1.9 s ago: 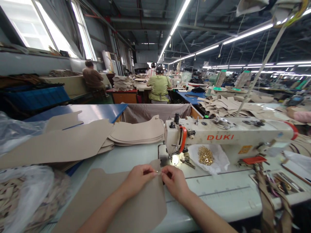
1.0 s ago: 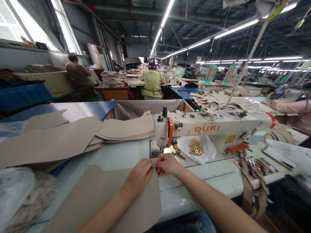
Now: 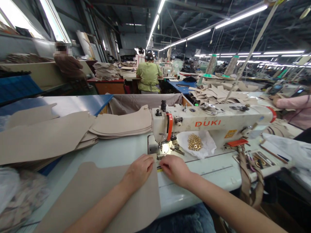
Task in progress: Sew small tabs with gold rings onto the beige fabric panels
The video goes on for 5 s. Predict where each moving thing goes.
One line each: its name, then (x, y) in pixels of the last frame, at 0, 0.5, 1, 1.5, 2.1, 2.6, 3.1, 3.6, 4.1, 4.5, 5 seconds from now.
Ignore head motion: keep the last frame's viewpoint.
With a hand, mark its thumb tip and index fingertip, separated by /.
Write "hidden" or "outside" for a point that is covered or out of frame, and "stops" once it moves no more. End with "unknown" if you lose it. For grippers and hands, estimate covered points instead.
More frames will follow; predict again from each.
beige fabric panel: (108, 195) (109, 194) (109, 194) (108, 194) (107, 195) (107, 195) (107, 196) (107, 196) (117, 186) (123, 176) (123, 173)
small beige tab with gold ring: (155, 162) (156, 164) (155, 165) (155, 165) (155, 165) (155, 166) (155, 166) (155, 162) (159, 155) (161, 150) (161, 149)
left hand: (152, 162)/(155, 166) (154, 162)/(157, 165) (153, 162)/(155, 167) (153, 161)/(155, 166) (153, 161)/(155, 165) (155, 161)/(156, 165) (154, 161)/(156, 165) (153, 162)/(156, 165) (158, 156)/(161, 157) (160, 150)/(163, 151) (161, 148)/(163, 150)
right hand: (162, 167)/(159, 170) (157, 181)/(158, 180) (155, 179)/(156, 181) (155, 179)/(155, 181) (155, 179)/(156, 181) (156, 179)/(156, 181) (156, 180)/(155, 178) (155, 172)/(154, 171) (159, 165)/(160, 165) (163, 159)/(162, 158) (163, 156)/(162, 157)

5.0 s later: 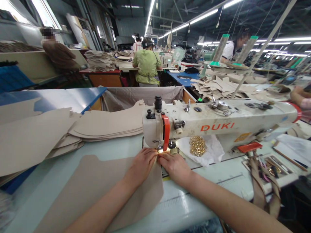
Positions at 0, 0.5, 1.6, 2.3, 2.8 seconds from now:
beige fabric panel: (110, 188) (111, 191) (106, 194) (108, 191) (108, 195)
left hand: (157, 155)/(160, 156) (157, 154)/(159, 156) (153, 162)/(159, 157) (154, 159)/(159, 156) (155, 157)/(159, 156)

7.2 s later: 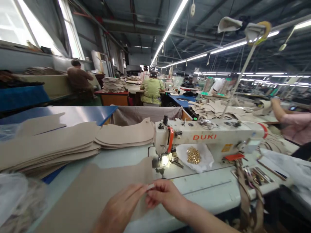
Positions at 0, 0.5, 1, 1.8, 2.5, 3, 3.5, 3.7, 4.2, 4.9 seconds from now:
small beige fabric tab: (150, 188) (159, 175) (145, 164) (145, 164) (144, 165) (145, 165) (145, 167) (147, 169) stops
small gold ring: hidden hidden hidden hidden (189, 154) (187, 159) (170, 166) (156, 168) (151, 169) (152, 168)
left hand: (135, 201)/(148, 190) (156, 175)/(157, 177) (145, 165)/(146, 165) (145, 165)/(146, 165) (146, 165)/(146, 166) (146, 166)/(146, 167) (147, 169)/(148, 170) (148, 170)/(149, 173) (147, 171)/(148, 173) (149, 169)/(149, 169)
right hand: (147, 192)/(145, 193) (163, 176)/(160, 176) (195, 168)/(191, 167) (193, 172)/(189, 173) (193, 155)/(190, 156) (185, 160)/(186, 156) (168, 168)/(169, 166) (155, 171)/(155, 170) (152, 170)/(151, 169) (151, 169)/(152, 169)

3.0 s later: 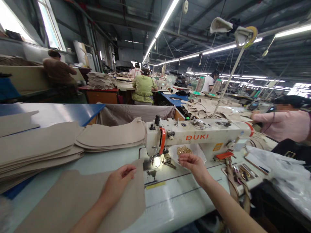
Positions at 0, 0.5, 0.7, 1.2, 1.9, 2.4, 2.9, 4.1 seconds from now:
small beige fabric tab: (134, 170) (134, 173) (136, 174) (137, 175) (138, 174) (137, 174) (136, 180) (139, 177)
small gold ring: (179, 161) (161, 170) (146, 172) (140, 174) (141, 173) (140, 174) (137, 179) (141, 177)
left hand: (135, 171)/(136, 171) (136, 174)/(137, 175) (137, 176)/(138, 178) (136, 176)/(137, 179) (138, 174)/(138, 174) (137, 170)/(139, 173) (137, 182)/(134, 181) (135, 180)/(135, 180)
right hand: (177, 162)/(177, 158) (160, 172)/(160, 169) (145, 175)/(144, 174) (142, 174)/(140, 173) (141, 174)/(142, 174) (140, 174)/(141, 174) (137, 178)/(138, 178) (144, 179)/(143, 183)

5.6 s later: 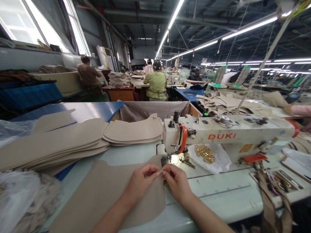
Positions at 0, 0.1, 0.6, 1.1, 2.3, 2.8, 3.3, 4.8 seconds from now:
beige fabric panel: (114, 194) (114, 194) (114, 194) (114, 194) (114, 204) (112, 210) (112, 210) (114, 204)
right hand: (163, 172)/(161, 175) (164, 172)/(162, 176) (164, 172)/(161, 177) (163, 173)/(160, 176) (165, 172)/(164, 173) (161, 172)/(161, 173) (162, 171)/(162, 175) (163, 182)/(161, 180)

